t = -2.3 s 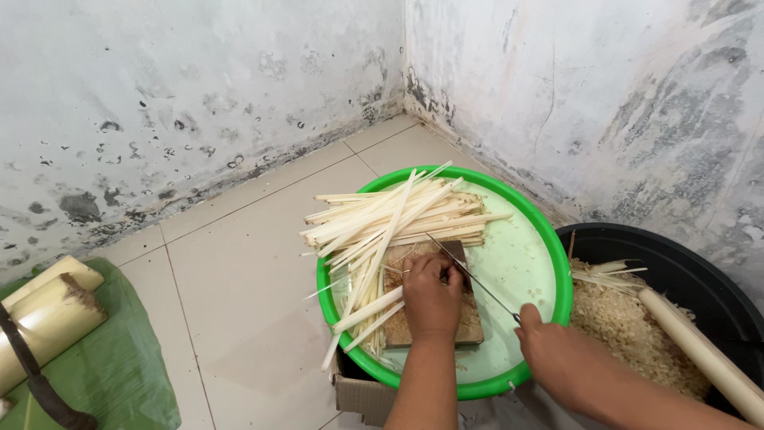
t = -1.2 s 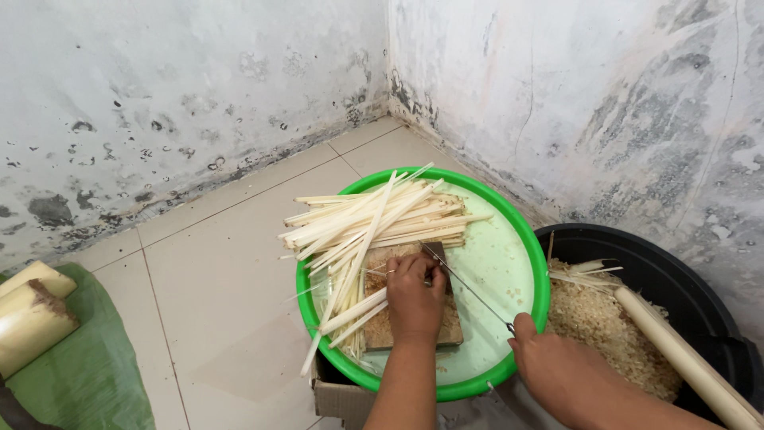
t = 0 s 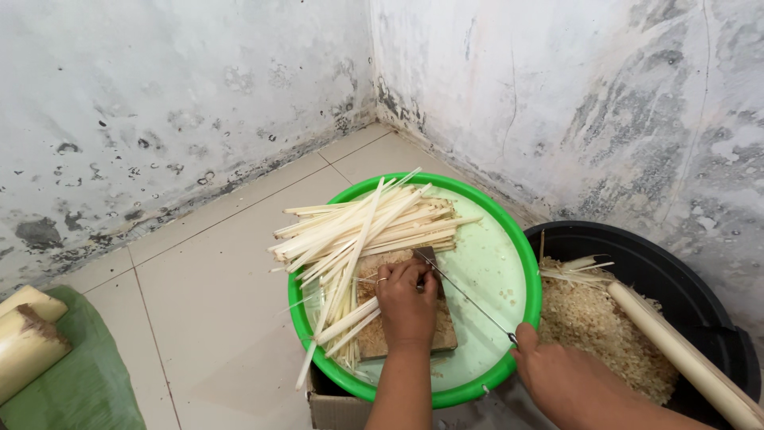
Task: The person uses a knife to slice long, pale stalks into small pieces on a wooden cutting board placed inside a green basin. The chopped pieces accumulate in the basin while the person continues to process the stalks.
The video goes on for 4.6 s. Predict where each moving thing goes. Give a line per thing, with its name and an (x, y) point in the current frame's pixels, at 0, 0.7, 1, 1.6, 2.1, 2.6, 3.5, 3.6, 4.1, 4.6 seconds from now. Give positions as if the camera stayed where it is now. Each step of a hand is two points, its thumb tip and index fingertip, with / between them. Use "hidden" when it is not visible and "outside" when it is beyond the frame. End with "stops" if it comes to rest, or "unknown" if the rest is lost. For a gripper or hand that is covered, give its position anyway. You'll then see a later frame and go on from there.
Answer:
long kitchen knife: (477, 307) (457, 284) (473, 300) (450, 284) (468, 288) (459, 291) (474, 305) (473, 305) (451, 286) (470, 301)
right hand: (514, 354)/(534, 352) (491, 327)/(506, 324) (509, 348)/(528, 343) (482, 328)/(498, 327) (504, 334)/(521, 331) (494, 337)/(510, 334) (506, 352)/(528, 352) (508, 352)/(527, 352) (484, 332)/(500, 330) (507, 348)/(524, 347)

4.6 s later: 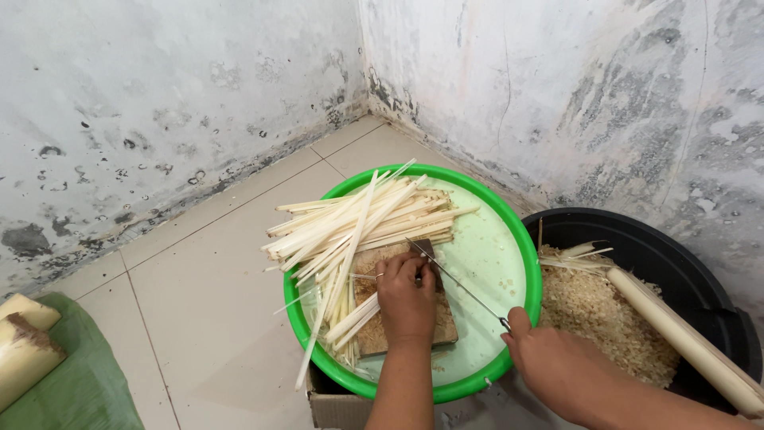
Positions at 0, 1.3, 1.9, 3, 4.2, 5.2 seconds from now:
long kitchen knife: (469, 293) (466, 289) (444, 270) (438, 268) (447, 276) (442, 268)
right hand: (508, 340)/(525, 337) (508, 339)/(525, 335) (484, 316)/(500, 308) (478, 313)/(494, 310) (485, 322)/(502, 317) (477, 312)/(494, 310)

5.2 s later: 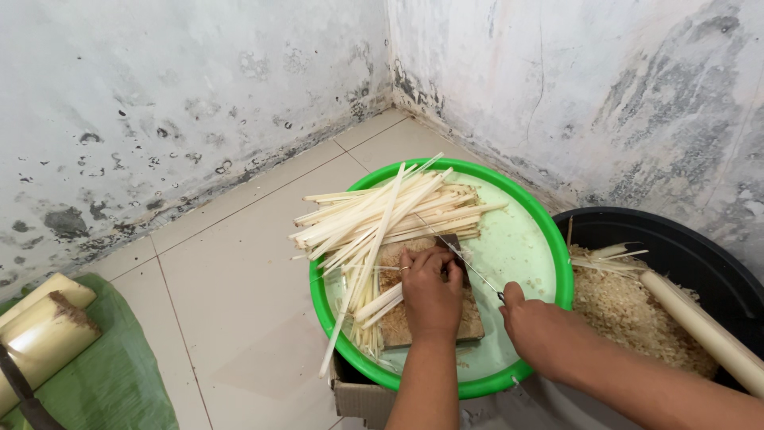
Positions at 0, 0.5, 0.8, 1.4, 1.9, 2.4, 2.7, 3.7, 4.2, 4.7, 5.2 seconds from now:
long kitchen knife: (468, 264) (493, 278) (491, 287) (479, 270) (490, 285) (470, 269) (492, 277) (469, 268) (491, 274) (477, 272) (489, 271)
right hand: (504, 310)/(521, 309) (533, 327)/(552, 325) (532, 336)/(548, 338) (516, 317)/(534, 313) (529, 335)/(547, 335) (507, 317)/(524, 314) (531, 325)/(548, 322) (505, 315)/(522, 314) (531, 323)/(549, 321) (513, 317)/(530, 316) (526, 320)/(544, 320)

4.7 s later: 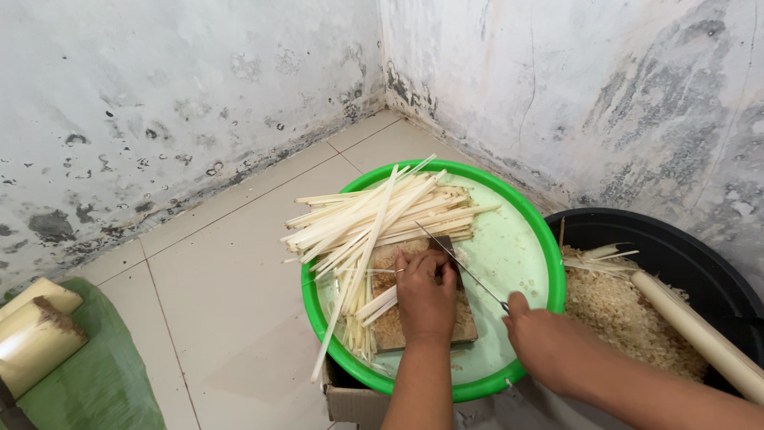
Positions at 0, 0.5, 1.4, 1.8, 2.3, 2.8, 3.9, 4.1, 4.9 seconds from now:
long kitchen knife: (470, 275) (482, 274) (458, 266) (482, 273) (476, 282) (472, 274) (463, 272) (470, 274) (481, 286)
right hand: (505, 320)/(522, 319) (519, 322)/(536, 322) (493, 312)/(510, 311) (523, 323)/(542, 321) (514, 331)/(532, 333) (511, 320)/(528, 319) (500, 319)/(517, 317) (509, 322)/(527, 317) (519, 334)/(537, 334)

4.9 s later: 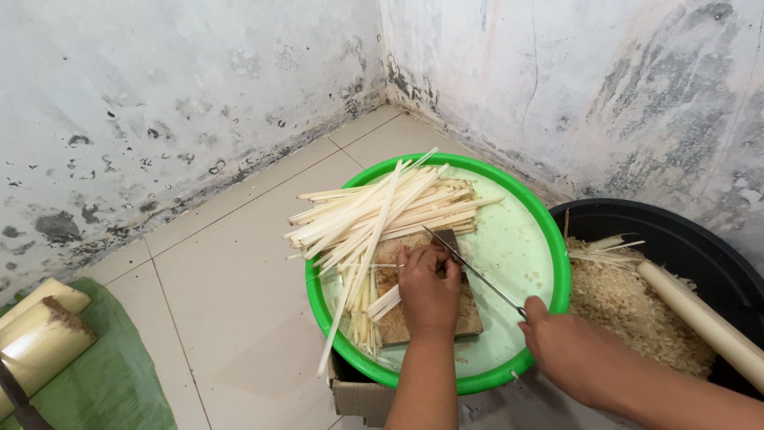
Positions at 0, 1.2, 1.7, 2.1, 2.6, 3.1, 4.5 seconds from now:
long kitchen knife: (483, 279) (487, 282) (479, 272) (500, 279) (481, 278) (489, 264) (491, 282)
right hand: (522, 326)/(540, 326) (528, 331)/(544, 331) (521, 318)/(536, 313) (543, 329)/(560, 326) (521, 325)/(536, 322) (526, 311)/(544, 309) (535, 330)/(552, 328)

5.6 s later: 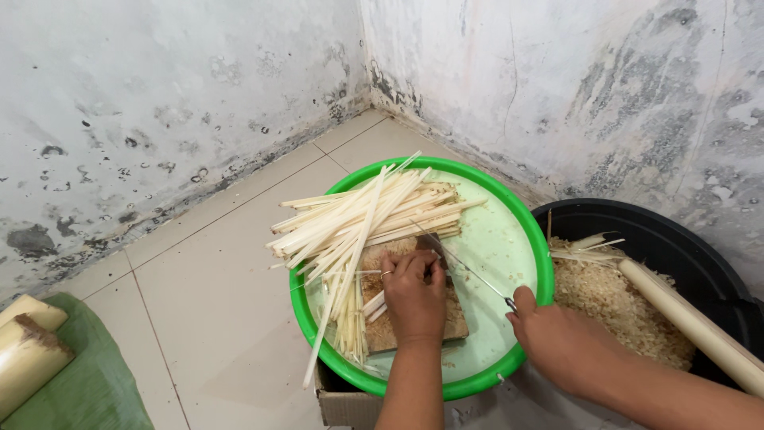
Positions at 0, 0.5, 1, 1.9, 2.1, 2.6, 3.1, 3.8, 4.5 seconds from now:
long kitchen knife: (473, 272) (466, 280) (469, 268) (454, 273) (463, 277) (474, 290) (452, 272) (470, 287) (469, 267)
right hand: (512, 318)/(532, 314) (507, 327)/(522, 322) (504, 313)/(521, 311) (492, 318)/(508, 313) (506, 323)/(523, 319) (512, 334)/(529, 332) (490, 316)/(504, 311) (513, 334)/(529, 334) (504, 313)/(521, 309)

